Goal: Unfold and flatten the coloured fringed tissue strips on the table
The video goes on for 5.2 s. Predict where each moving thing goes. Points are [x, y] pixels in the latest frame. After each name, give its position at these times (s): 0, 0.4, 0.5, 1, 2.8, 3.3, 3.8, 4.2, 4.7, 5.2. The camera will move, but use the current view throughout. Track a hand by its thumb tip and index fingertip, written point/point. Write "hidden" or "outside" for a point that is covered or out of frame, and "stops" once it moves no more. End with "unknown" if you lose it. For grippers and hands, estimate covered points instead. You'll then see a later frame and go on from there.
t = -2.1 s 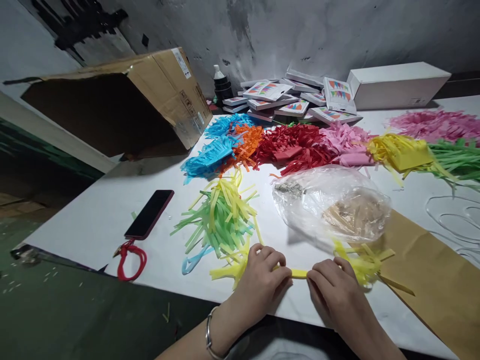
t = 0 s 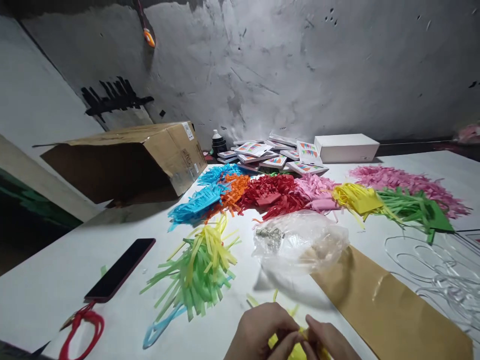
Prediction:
yellow fringed tissue tassel: [295, 346] [306, 326] [301, 311] [304, 312] [260, 303] [215, 244] stops
stack of pink fringed tissue: [317, 193] [317, 193] [317, 193] [317, 193] [317, 193] [317, 193] [318, 183] [323, 174] [235, 187] [231, 283]
left hand: [298, 337]/[298, 338] [297, 245]/[300, 250] [299, 237]/[305, 239] [308, 242]/[306, 244] [222, 256]/[231, 261] [314, 213]/[317, 211] [324, 207]/[324, 201] [318, 163]/[315, 163] [217, 148]/[213, 151] [213, 261]/[218, 258]

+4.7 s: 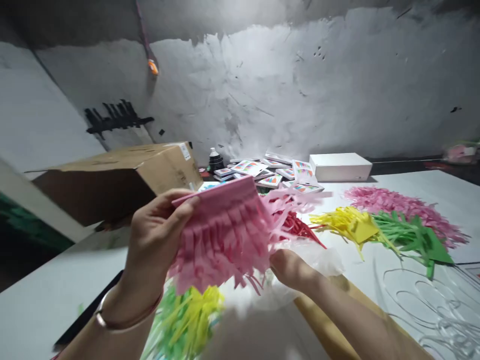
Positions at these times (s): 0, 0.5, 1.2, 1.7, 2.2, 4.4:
stack of pink fringed tissue: [221, 232] [227, 330] [235, 349] [236, 343] [242, 344] [310, 205]
left hand: [201, 199]/[198, 199] [194, 317]/[203, 307] [228, 346]/[233, 330] [231, 346]/[231, 336] [231, 346]/[235, 344] outside
right hand: [259, 266]/[259, 254] [250, 265]/[253, 258] [232, 341]/[236, 352] [238, 352]/[227, 346] [238, 347]/[239, 358] unknown

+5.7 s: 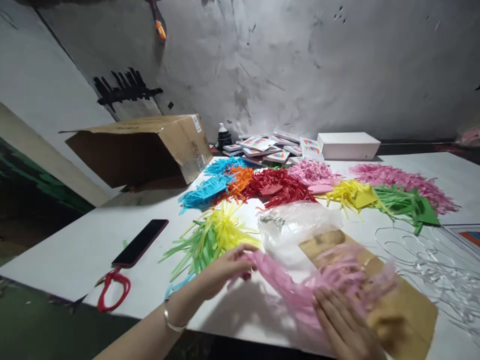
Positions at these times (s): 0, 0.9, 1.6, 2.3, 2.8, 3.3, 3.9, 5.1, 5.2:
single pink fringed tissue sheet: [307, 293] [281, 289] [286, 291] [283, 293] [279, 289] [280, 294] [282, 296] [279, 297] [278, 298]
left hand: [256, 264]/[256, 254] [261, 312]/[277, 304] [268, 306]/[280, 308] [270, 317]/[278, 313] [265, 312]/[275, 312] [271, 317]/[274, 316] [267, 324]/[271, 324] [265, 313]/[273, 320] [267, 303]/[269, 314]

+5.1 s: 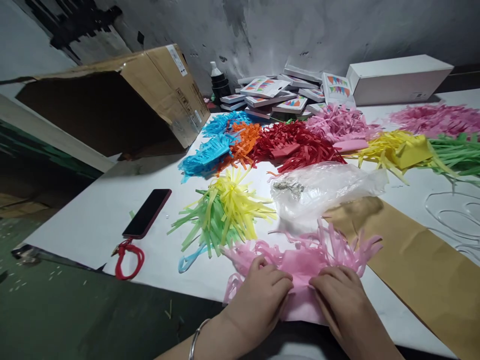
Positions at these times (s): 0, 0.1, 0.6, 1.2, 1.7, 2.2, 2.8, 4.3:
single pink fringed tissue sheet: [301, 274] [301, 274] [298, 269] [300, 263] [299, 267] [296, 267] [290, 264] [290, 266]
left hand: [286, 289]/[295, 294] [287, 278]/[289, 288] [286, 253]/[281, 265] [290, 269]/[292, 272] [286, 275]/[295, 275] [277, 263]/[280, 268] [277, 254]/[275, 260] [284, 266]/[287, 271]
right hand: [321, 286]/[309, 291] [318, 274]/[314, 287] [316, 273]/[303, 268] [307, 274]/[304, 274] [319, 281]/[306, 274] [316, 264]/[311, 269] [305, 270]/[294, 269] [301, 271]/[292, 274]

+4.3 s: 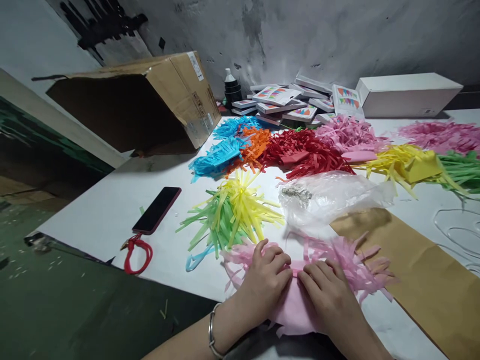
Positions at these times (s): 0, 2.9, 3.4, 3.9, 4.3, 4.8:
single pink fringed tissue sheet: [298, 272] [322, 287] [319, 261] [318, 248] [317, 240] [308, 246]
left hand: [291, 271]/[294, 276] [363, 294]/[343, 283] [330, 215]/[332, 209] [328, 200]/[326, 202] [315, 195]/[320, 197] [305, 181]/[308, 180]

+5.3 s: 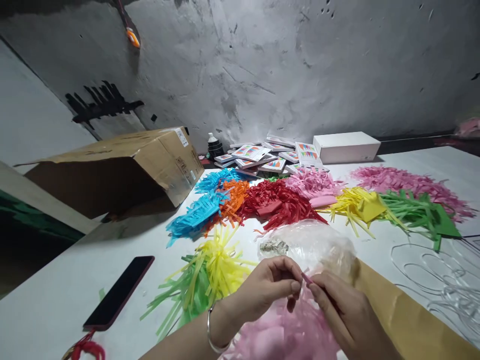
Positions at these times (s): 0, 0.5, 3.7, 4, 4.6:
single pink fringed tissue sheet: [289, 328] [288, 351] outside outside outside
left hand: [305, 286]/[298, 282] [287, 281]/[286, 279] outside outside outside

